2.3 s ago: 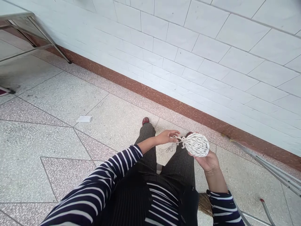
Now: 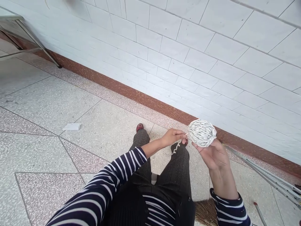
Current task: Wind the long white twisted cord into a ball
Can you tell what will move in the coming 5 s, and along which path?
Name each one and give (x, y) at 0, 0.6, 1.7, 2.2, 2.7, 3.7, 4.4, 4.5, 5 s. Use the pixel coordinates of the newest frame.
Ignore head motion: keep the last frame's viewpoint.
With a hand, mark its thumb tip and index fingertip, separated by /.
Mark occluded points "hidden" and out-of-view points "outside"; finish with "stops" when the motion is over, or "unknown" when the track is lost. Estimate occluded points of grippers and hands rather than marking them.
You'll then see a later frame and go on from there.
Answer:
ball of white twisted cord: (202, 133) (240, 138) (207, 134) (195, 134) (200, 130) (209, 129) (179, 154) (182, 154) (192, 153)
left hand: (187, 136)/(186, 141) (167, 139)/(167, 143) (171, 142)/(169, 147) (186, 143)/(188, 136) (173, 154)/(171, 158) (176, 137)/(173, 143) (177, 143)/(175, 145) (177, 144)/(176, 146) (174, 145)/(176, 141)
right hand: (205, 139)/(205, 128) (250, 146)/(254, 131) (209, 140)/(210, 126) (198, 144)/(200, 122) (198, 137)/(205, 124) (207, 140)/(216, 124) (185, 160)/(179, 145) (188, 162)/(182, 145) (195, 160)/(188, 140)

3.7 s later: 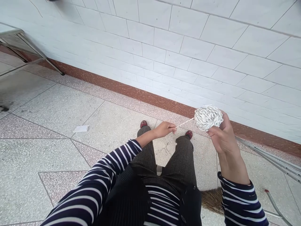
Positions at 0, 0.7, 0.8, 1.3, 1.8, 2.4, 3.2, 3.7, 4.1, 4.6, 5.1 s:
ball of white twisted cord: (208, 118) (181, 146) (184, 145) (193, 143) (200, 143) (215, 145) (223, 130) (240, 127) (296, 129) (225, 118) (257, 124)
left hand: (177, 130)/(175, 135) (178, 135)/(177, 137) (178, 136)/(178, 138) (175, 138)/(177, 134) (177, 146)/(179, 145) (165, 128)/(165, 133) (167, 121)/(166, 126) (153, 117)/(153, 121) (147, 118)/(148, 122) (188, 131)/(189, 129) (158, 122)/(159, 126)
right hand: (205, 128)/(214, 112) (187, 151)/(181, 137) (190, 152)/(183, 137) (196, 150)/(189, 131) (202, 148)/(197, 134) (221, 150)/(214, 138) (223, 135)/(222, 128) (237, 132)/(237, 125) (292, 136)/(294, 123) (228, 123)/(229, 113) (262, 133)/(263, 120)

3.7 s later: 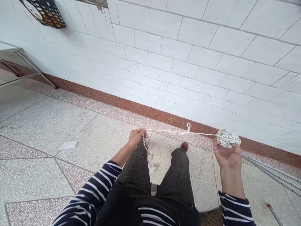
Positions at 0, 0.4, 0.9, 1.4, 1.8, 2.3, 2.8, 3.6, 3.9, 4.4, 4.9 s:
ball of white twisted cord: (229, 138) (273, 139) (215, 130) (242, 135) (203, 130) (211, 133) (231, 132) (202, 130) (180, 146) (176, 160) (196, 151)
left hand: (148, 131)/(148, 135) (141, 132)/(142, 135) (182, 144)/(184, 141) (153, 136)/(154, 139) (173, 145)/(175, 137) (180, 147)/(180, 152) (164, 152)/(163, 157) (178, 158)/(174, 165) (175, 154)/(170, 159) (173, 147)/(176, 151) (176, 154)/(177, 158)
right hand: (227, 143)/(227, 136) (271, 146)/(271, 133) (216, 136)/(216, 126) (246, 144)/(245, 131) (205, 136)/(208, 124) (213, 141)/(215, 128) (229, 139)/(229, 124) (196, 137)/(204, 125) (180, 153)/(180, 139) (178, 169)/(177, 148) (199, 157)/(192, 145)

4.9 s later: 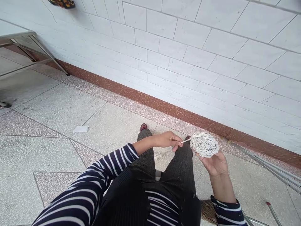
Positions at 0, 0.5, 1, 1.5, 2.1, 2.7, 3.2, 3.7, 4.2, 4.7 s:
ball of white twisted cord: (204, 144) (219, 136) (181, 154) (205, 142) (206, 124) (186, 152) (198, 136) (208, 118) (187, 151) (193, 149)
left hand: (183, 145)/(183, 149) (180, 149)/(178, 154) (181, 144)/(176, 148) (184, 141)/(180, 145) (181, 142)/(180, 147) (184, 138)/(183, 141) (179, 139)/(176, 143) (184, 139)/(180, 144) (181, 144)/(182, 144) (174, 134)/(176, 137)
right hand: (207, 150)/(200, 138) (216, 141)/(223, 129) (186, 155)/(185, 141) (210, 149)/(205, 131) (200, 129)/(212, 118) (189, 155)/(182, 141) (201, 136)/(198, 130) (200, 124)/(216, 112) (191, 156)/(182, 143) (197, 152)/(186, 135)

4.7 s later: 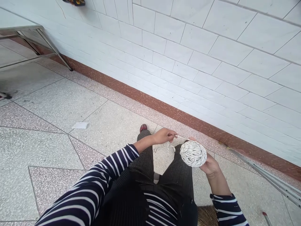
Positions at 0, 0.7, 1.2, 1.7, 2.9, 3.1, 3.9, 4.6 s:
ball of white twisted cord: (193, 154) (224, 141) (258, 161) (192, 140) (184, 162) (187, 161) (184, 158) (193, 135)
left hand: (175, 137)/(177, 140) (171, 134)/(169, 137) (157, 121)/(157, 125) (179, 137)/(184, 137) (176, 144)/(174, 147) (176, 144)/(177, 146) (172, 139)/(169, 143) (175, 149)/(173, 152)
right hand: (198, 157)/(188, 139) (233, 146)/(222, 131) (272, 168)/(269, 156) (195, 143)/(197, 130) (190, 168)/(183, 150) (192, 168)/(184, 150) (193, 166)/(186, 144) (188, 139)/(195, 131)

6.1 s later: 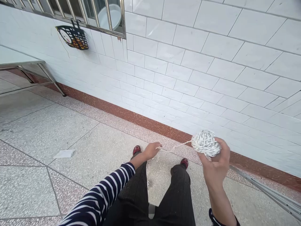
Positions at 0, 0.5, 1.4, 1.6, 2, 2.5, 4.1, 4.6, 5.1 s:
ball of white twisted cord: (206, 144) (199, 146) (208, 142) (220, 141) (263, 138) (242, 150) (260, 164) (192, 140) (225, 126)
left hand: (161, 150)/(163, 149) (173, 163)/(171, 169) (161, 140)/(163, 144) (165, 125)/(167, 128) (186, 70)/(187, 71) (173, 103)/(173, 105) (161, 144)/(161, 147) (163, 159)/(165, 154) (168, 162)/(165, 155)
right hand: (198, 149)/(212, 139) (195, 158)/(210, 144) (206, 152)/(220, 134) (215, 150)/(237, 134) (247, 142)/(287, 129) (235, 154)/(248, 131) unknown

